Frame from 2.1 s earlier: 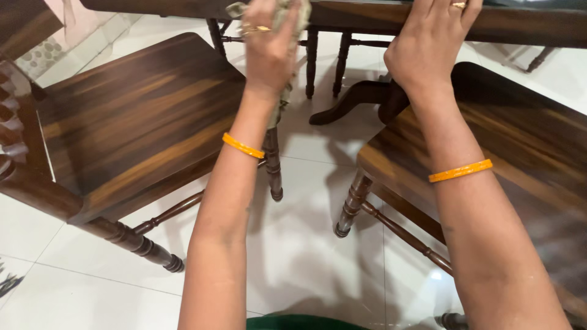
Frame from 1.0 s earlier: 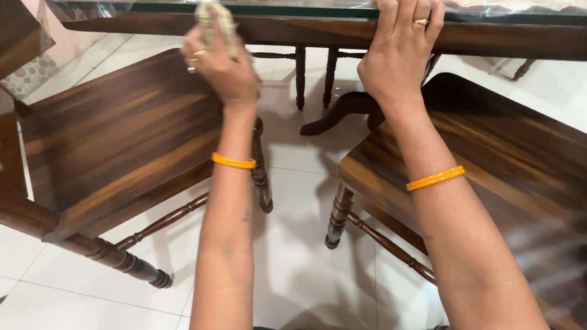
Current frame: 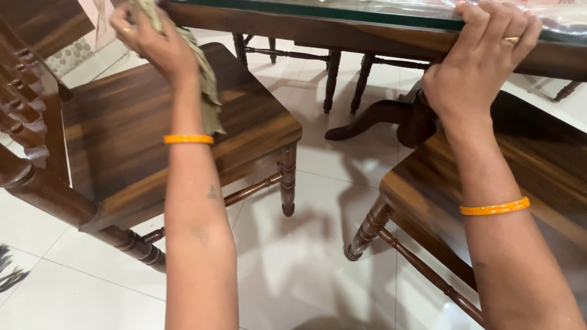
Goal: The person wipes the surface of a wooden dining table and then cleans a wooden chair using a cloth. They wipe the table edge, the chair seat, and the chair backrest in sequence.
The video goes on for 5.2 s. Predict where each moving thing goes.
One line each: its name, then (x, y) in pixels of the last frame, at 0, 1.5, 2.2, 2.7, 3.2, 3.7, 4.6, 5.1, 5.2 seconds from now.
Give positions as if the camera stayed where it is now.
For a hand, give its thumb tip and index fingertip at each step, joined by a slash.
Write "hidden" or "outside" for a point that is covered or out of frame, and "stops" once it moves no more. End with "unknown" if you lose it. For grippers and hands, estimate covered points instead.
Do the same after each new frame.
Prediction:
pale green cleaning cloth: (188, 50) (406, 118) (428, 90) (436, 99) (450, 37) (546, 88) (482, 102) (579, 99) (580, 95)
clear plastic table cover: (367, 7) (389, 2) (335, 6) (444, 12) outside outside outside outside outside
left hand: (160, 8)/outside (410, 62)/(407, 41) (434, 36)/(437, 3) (387, 14)/(402, 3) outside/(398, 11) (423, 5)/(410, 10) (413, 9)/(406, 10) (432, 34)/(445, 0) (480, 46)/(512, 10)
right hand: (470, 65)/(461, 23) (445, 55)/(459, 14) (445, 70)/(453, 46) (448, 82)/(471, 55) (409, 57)/(399, 22) (547, 90)/(557, 46) (521, 75)/(528, 30) outside outside

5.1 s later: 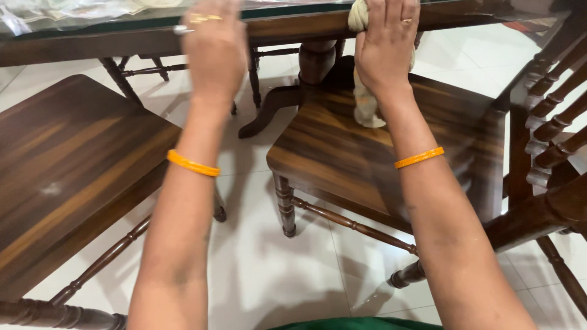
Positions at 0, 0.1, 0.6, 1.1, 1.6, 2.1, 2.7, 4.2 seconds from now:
pale green cleaning cloth: (365, 50) (362, 48) (363, 28) (373, 67) (349, 36) (392, 46) (388, 45) (410, 90)
clear plastic table cover: (147, 9) (147, 9) (193, 3) (153, 16) (167, 10) (168, 7) (172, 6) (215, 0)
left hand: (239, 26)/outside (279, 28)/outside (313, 30)/outside (316, 43)/(306, 22) (303, 44)/(308, 17) (296, 44)/(309, 13) (295, 42)/(308, 9) (297, 46)/outside
right hand: (372, 34)/outside (370, 33)/outside (356, 44)/(358, 19) (391, 43)/(387, 18) (330, 49)/(334, 21) (360, 45)/(378, 17) (360, 50)/(378, 15) (418, 32)/(447, 24)

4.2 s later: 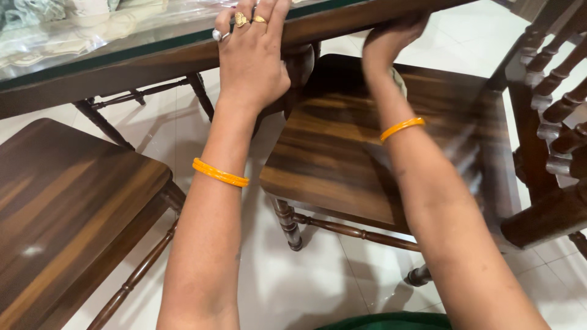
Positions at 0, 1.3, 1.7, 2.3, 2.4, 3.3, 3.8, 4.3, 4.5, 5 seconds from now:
pale green cleaning cloth: (397, 81) (188, 132) (301, 91) (455, 51) (450, 53) (310, 89) (369, 49) (317, 40) (334, 40) (421, 43)
clear plastic table cover: (165, 23) (60, 55) (93, 48) (176, 19) (178, 18) (163, 25) (144, 32) (151, 27) (159, 25) (173, 19)
left hand: (271, 57)/outside (309, 41)/(285, 22) (298, 35)/(279, 18) (290, 46)/(281, 1) (290, 47)/(282, 1) (291, 44)/(281, 3) (294, 44)/(281, 13) (288, 44)/(284, 4) (285, 45)/(285, 0) (286, 51)/outside
right hand: (396, 18)/(426, 6) (165, 103)/(134, 95) (309, 74)/(297, 58) (493, 17)/outside (488, 3)/outside (334, 81)/(323, 66) (380, 38)/(400, 16) (335, 53)/(318, 27) (341, 41)/(320, 24) (443, 33)/outside

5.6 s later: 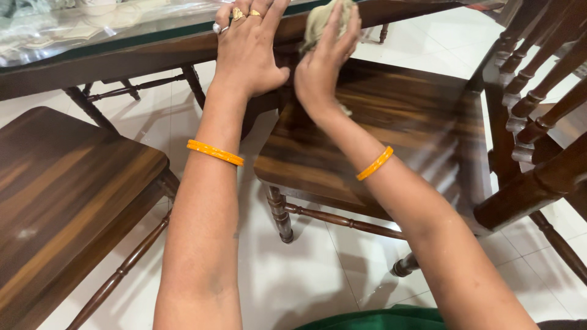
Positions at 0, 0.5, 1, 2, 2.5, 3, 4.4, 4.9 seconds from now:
pale green cleaning cloth: (323, 27) (303, 48) (281, 71) (105, 107) outside outside (217, 159) (239, 70)
clear plastic table cover: (165, 18) (167, 18) (161, 22) (166, 28) (145, 26) (145, 24) (155, 31) (172, 20)
left hand: (285, 66)/outside (291, 48)/(295, 2) (287, 50)/(287, 1) (96, 88)/(45, 50) outside outside (203, 137)/(202, 114) (152, 25)/(151, 16)
right hand: (319, 48)/(343, 4) (271, 47)/(302, 7) (304, 39)/outside (317, 42)/outside (316, 50)/(308, 4) (307, 45)/(307, 5) (217, 154)/(204, 123) (240, 55)/(232, 33)

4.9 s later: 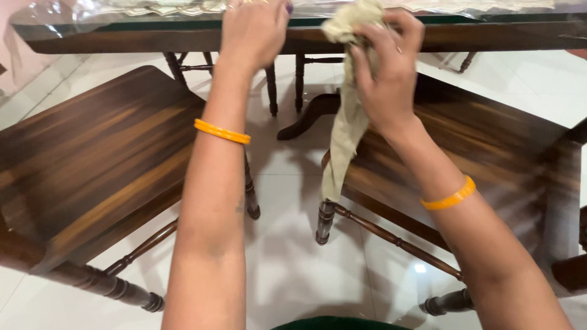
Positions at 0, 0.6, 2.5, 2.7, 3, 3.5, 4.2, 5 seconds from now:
pale green cleaning cloth: (353, 64) (336, 79) (401, 152) (399, 153) (397, 145) (339, 26) (286, 34) (40, 45)
clear plastic table cover: (303, 9) (304, 11) hidden (328, 31) (254, 28) stops
left hand: (283, 11)/(282, 4) outside/(272, 18) unknown
right hand: (358, 50)/(361, 29) (322, 9)/(327, 8) (399, 186)/(402, 142) (403, 188)/(397, 153) (411, 162)/(403, 138) (345, 2)/(362, 5) (259, 50)/(239, 43) (96, 54)/(56, 31)

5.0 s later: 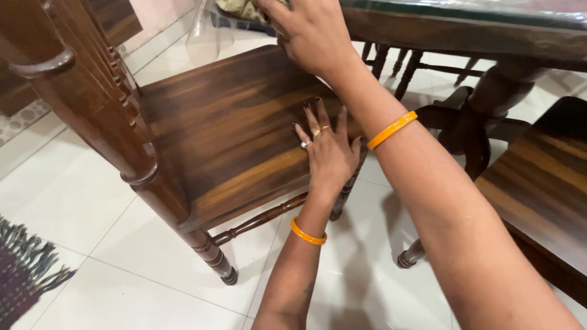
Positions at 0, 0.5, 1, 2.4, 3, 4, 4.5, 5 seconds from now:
pale green cleaning cloth: (242, 9) (259, 38) hidden (522, 20) (528, 37) outside outside outside
clear plastic table cover: (404, 18) (404, 18) (404, 18) (429, 26) (438, 26) outside stops
left hand: (358, 139)/(340, 107) (356, 140)/(339, 106) (355, 138)/(335, 108) (326, 33)/(318, 19) (309, 23)/(311, 28) outside outside outside
right hand: (284, 26)/outside (281, 69)/(276, 63) unknown

